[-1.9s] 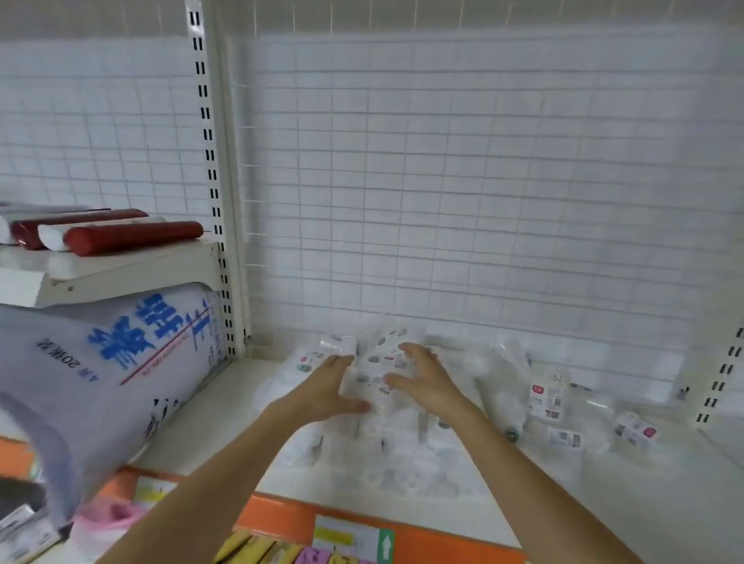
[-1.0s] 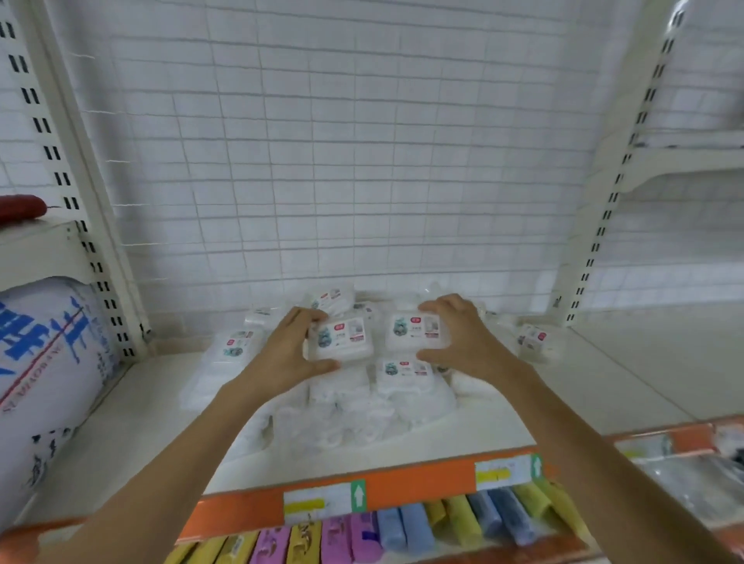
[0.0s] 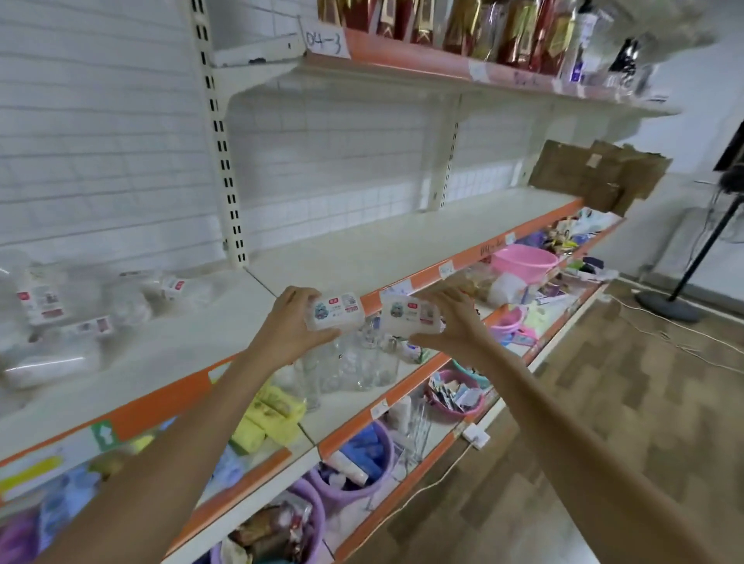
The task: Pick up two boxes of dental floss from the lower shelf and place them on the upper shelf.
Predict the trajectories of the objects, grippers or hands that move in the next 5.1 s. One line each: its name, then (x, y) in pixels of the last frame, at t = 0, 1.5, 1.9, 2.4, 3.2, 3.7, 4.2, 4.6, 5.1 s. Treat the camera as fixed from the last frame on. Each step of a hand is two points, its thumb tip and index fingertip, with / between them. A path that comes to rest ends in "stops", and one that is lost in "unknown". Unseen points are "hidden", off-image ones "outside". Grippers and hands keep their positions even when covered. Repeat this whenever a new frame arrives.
clear dental floss box: (335, 310) (267, 254) stops
clear dental floss box: (412, 314) (294, 246) stops
left hand: (338, 330)/(320, 293) (267, 255)/(256, 247) (269, 254)/(256, 244) (316, 268)/(306, 264) (341, 431)/(289, 447) outside outside outside outside
right hand: (410, 338)/(417, 293) (304, 250)/(296, 240) (304, 248)/(295, 236) (367, 244)/(358, 240) (384, 363)/(337, 364) (52, 551)/(2, 529) outside outside outside

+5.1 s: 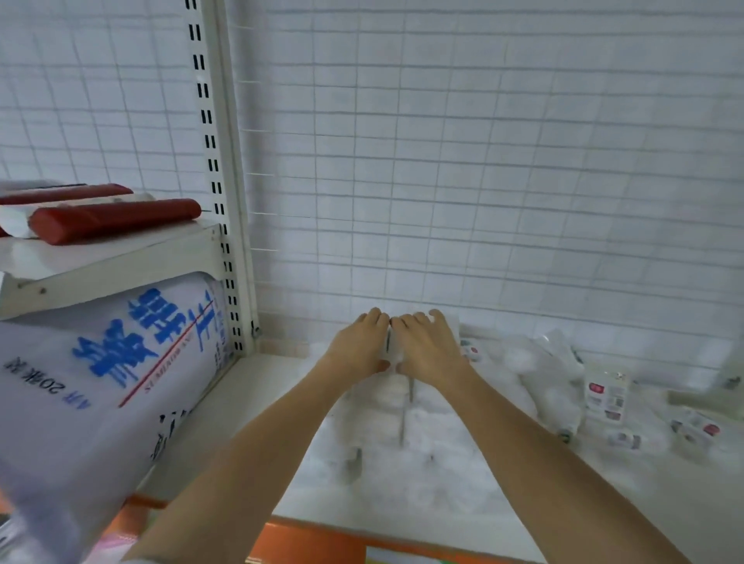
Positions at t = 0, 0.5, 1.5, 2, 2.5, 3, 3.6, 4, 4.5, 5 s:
clear dental floss box: (374, 340) (361, 335) (638, 459) outside outside outside outside outside outside outside
clear dental floss box: (409, 337) (413, 331) outside hidden outside outside outside outside stops
left hand: (388, 359)/(385, 323) (350, 355)/(354, 315) (609, 489)/(623, 428) outside outside outside outside outside outside outside
right hand: (394, 360)/(393, 321) (424, 361)/(422, 308) outside unknown

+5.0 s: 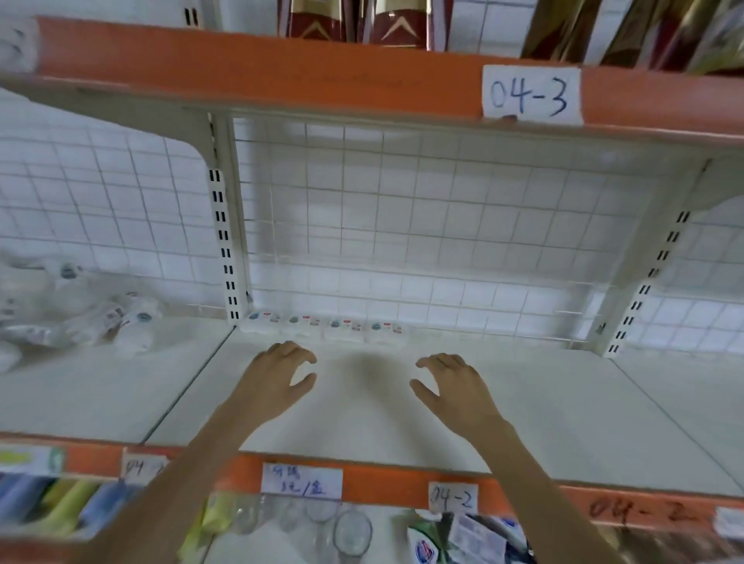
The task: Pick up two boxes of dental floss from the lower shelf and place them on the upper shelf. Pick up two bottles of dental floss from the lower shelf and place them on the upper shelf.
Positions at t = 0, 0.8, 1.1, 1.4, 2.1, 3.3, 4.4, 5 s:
small clear dental floss bottle: hidden hidden hidden hidden outside outside outside (434, 467)
small clear dental floss bottle: hidden hidden hidden hidden (46, 264) outside outside outside
left hand: (316, 372)/(315, 358) outside outside outside outside outside (142, 531)/(187, 504) (469, 447)/(484, 419)
right hand: (411, 375)/(416, 356) outside/(87, 537) outside outside (49, 258)/(86, 267) outside outside outside/(606, 561)

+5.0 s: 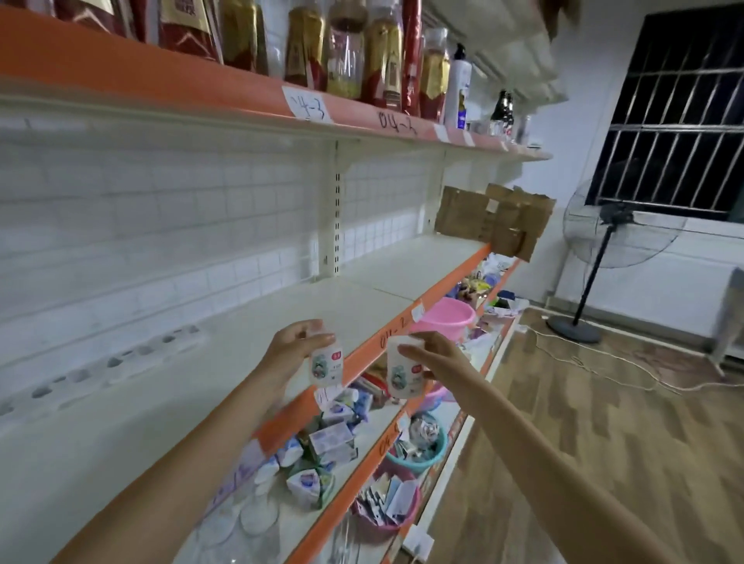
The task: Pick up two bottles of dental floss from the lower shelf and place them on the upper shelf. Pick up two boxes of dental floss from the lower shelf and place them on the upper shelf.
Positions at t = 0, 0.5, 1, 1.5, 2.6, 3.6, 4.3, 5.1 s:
small clear dental floss bottle: (325, 359) (269, 307) (249, 301) stops
small clear dental floss bottle: (405, 366) (334, 294) (276, 291) (266, 292) stops
left hand: (331, 340)/(324, 325) (278, 294)/(261, 286) (255, 294)/(237, 284) (252, 294)/(230, 284) (299, 445)/(275, 444) unknown
right hand: (401, 350)/(407, 337) (331, 284)/(334, 276) (277, 287)/(272, 278) (266, 287)/(266, 279) (374, 378)/(362, 372) outside unknown

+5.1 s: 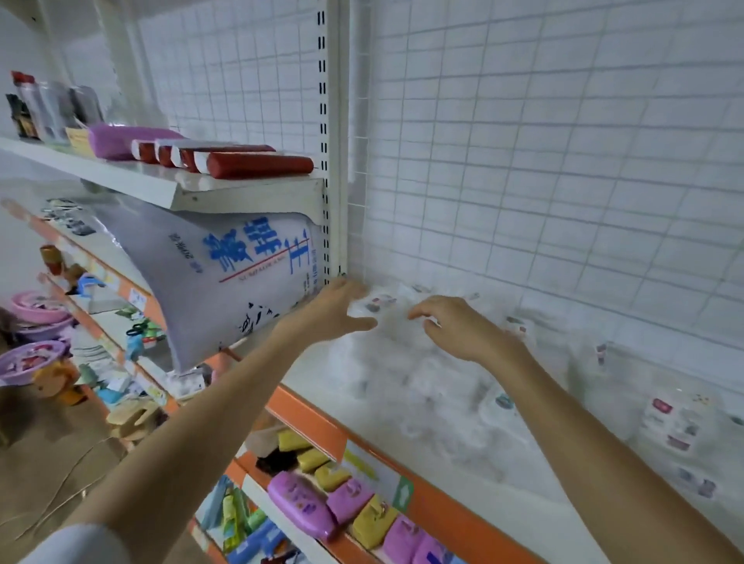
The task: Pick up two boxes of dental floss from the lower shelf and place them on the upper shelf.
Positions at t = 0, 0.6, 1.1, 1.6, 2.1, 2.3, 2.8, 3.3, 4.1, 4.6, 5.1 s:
clear dental floss box: (377, 303) (385, 305) (369, 298) (395, 291) (498, 341) (588, 426) hidden hidden outside outside outside
clear dental floss box: hidden (434, 343) (440, 327) (493, 328) (709, 471) outside hidden hidden hidden outside outside
left hand: (377, 322)/(368, 289) (386, 319)/(374, 286) (357, 318)/(366, 279) (381, 309)/(396, 269) (474, 361)/(497, 311) (552, 451)/(595, 389) unknown
right hand: (425, 318)/(406, 310) (408, 349)/(400, 316) (424, 304)/(407, 289) (450, 338)/(467, 291) (618, 477)/(681, 416) outside unknown

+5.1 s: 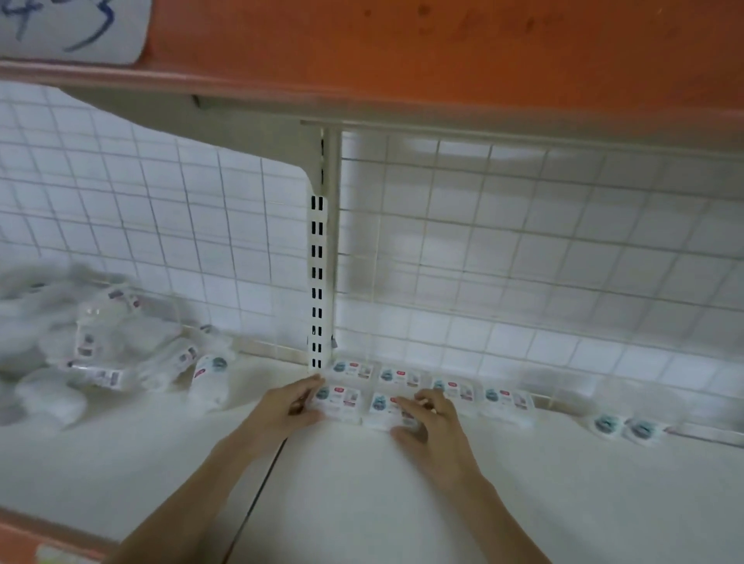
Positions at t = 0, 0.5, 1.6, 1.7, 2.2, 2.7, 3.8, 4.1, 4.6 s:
left hand: (313, 421)/(321, 384) (321, 423)/(319, 367) outside outside unknown
right hand: (393, 428)/(391, 398) (386, 433)/(408, 384) outside outside unknown

